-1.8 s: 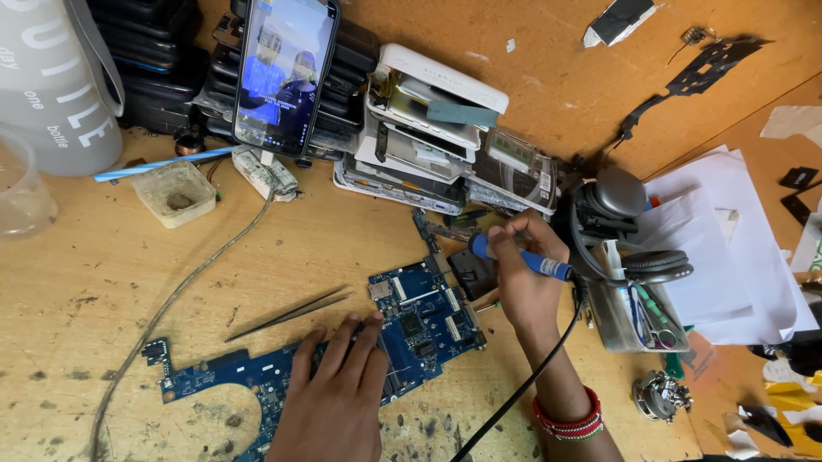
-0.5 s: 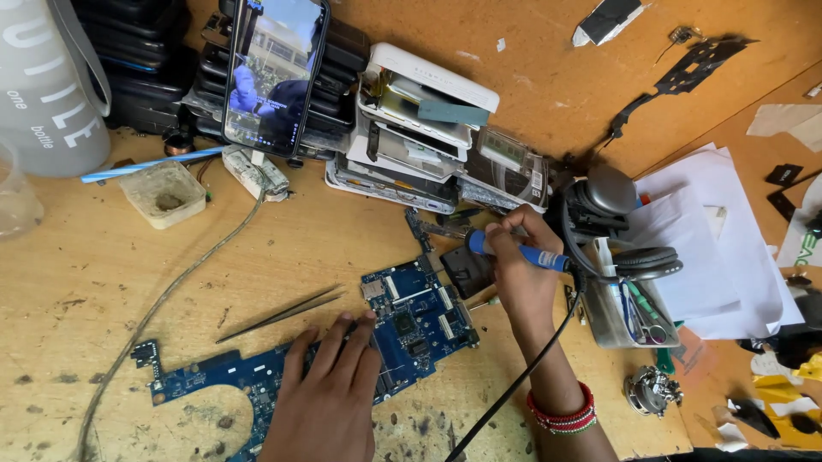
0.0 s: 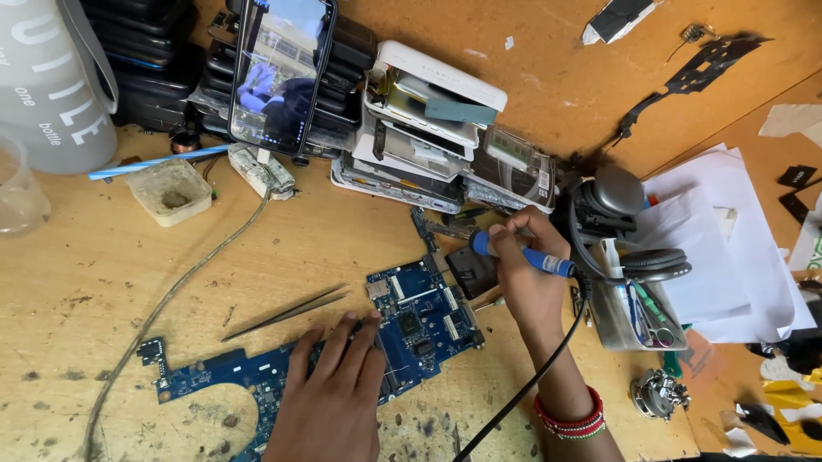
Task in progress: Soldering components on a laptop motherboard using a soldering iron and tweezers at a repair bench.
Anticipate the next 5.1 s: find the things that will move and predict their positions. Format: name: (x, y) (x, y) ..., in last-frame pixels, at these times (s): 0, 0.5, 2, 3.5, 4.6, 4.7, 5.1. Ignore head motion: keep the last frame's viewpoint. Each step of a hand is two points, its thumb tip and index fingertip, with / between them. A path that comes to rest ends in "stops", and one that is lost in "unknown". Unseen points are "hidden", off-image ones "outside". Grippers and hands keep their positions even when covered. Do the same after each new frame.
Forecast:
blue soldering iron: (512, 252) (509, 254) (512, 252) (499, 259) stops
right hand: (494, 226)/(503, 246) (486, 231)/(496, 245) (483, 239)/(498, 244) (473, 240)/(489, 257) stops

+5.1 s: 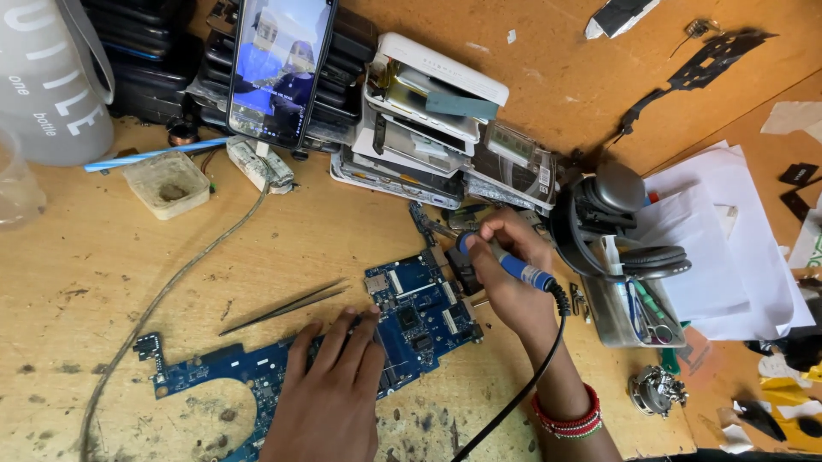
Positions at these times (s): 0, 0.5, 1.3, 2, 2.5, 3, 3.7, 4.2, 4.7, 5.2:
blue soldering iron: (497, 254) (498, 255) (485, 263) (484, 264) (483, 266) (483, 266) (483, 266) (481, 266) (488, 262) (499, 261)
right hand: (468, 236)/(484, 251) (469, 236)/(485, 252) (462, 241)/(476, 262) (461, 242)/(475, 263) (461, 242)/(471, 263) (460, 243)/(470, 264) (460, 242)/(471, 263) (460, 243)/(471, 264) (463, 239)/(472, 264) (482, 236)/(484, 252)

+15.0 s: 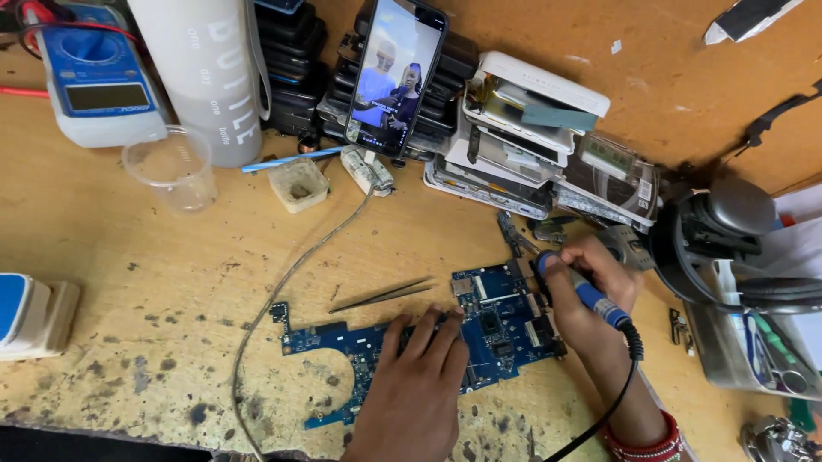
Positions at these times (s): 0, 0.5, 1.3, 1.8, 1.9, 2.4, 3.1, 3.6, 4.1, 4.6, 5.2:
blue soldering iron: (573, 278) (571, 279) (574, 276) (576, 271) (578, 270) (602, 266) (612, 261) (605, 263) stops
right hand: (556, 253)/(562, 274) (554, 253)/(558, 271) (550, 247)/(557, 267) (545, 243)/(556, 255) (546, 242)/(556, 253) (581, 228)/(584, 250) (592, 226)/(588, 248) (587, 227)/(581, 249) (581, 229)/(578, 251) stops

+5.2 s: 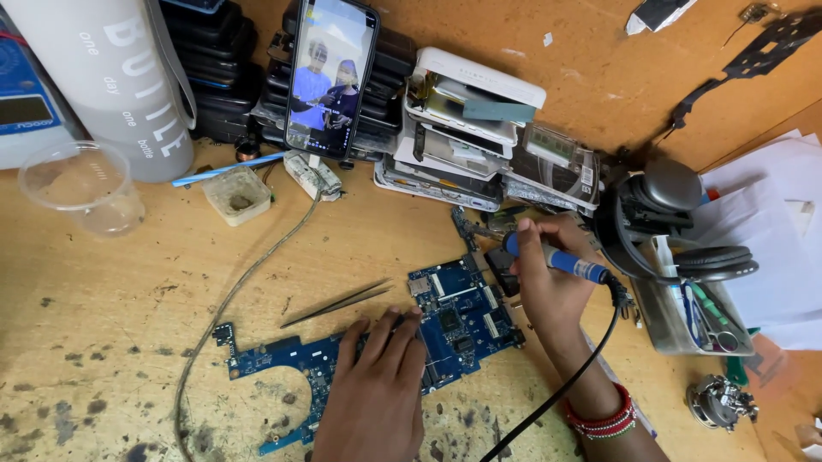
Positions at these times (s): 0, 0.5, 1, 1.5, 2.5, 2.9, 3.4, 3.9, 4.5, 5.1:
blue soldering iron: (546, 254) (547, 253) (552, 255) (544, 263) (552, 270) (561, 267) (564, 256) stops
blue laptop motherboard: (435, 338) (435, 338) (437, 337) (426, 348) (417, 363) stops
left hand: (423, 380)/(422, 346) (424, 372)/(421, 346) (427, 369)/(419, 352) (399, 371)/(408, 336) (414, 357)/(412, 339) (407, 359)/(412, 348) (414, 357)/(413, 335) stops
right hand: (525, 220)/(524, 243) (525, 220)/(523, 240) (530, 219)/(526, 241) (520, 229)/(521, 250) (530, 232)/(533, 265) (538, 226)/(537, 263) (543, 218)/(545, 253) stops

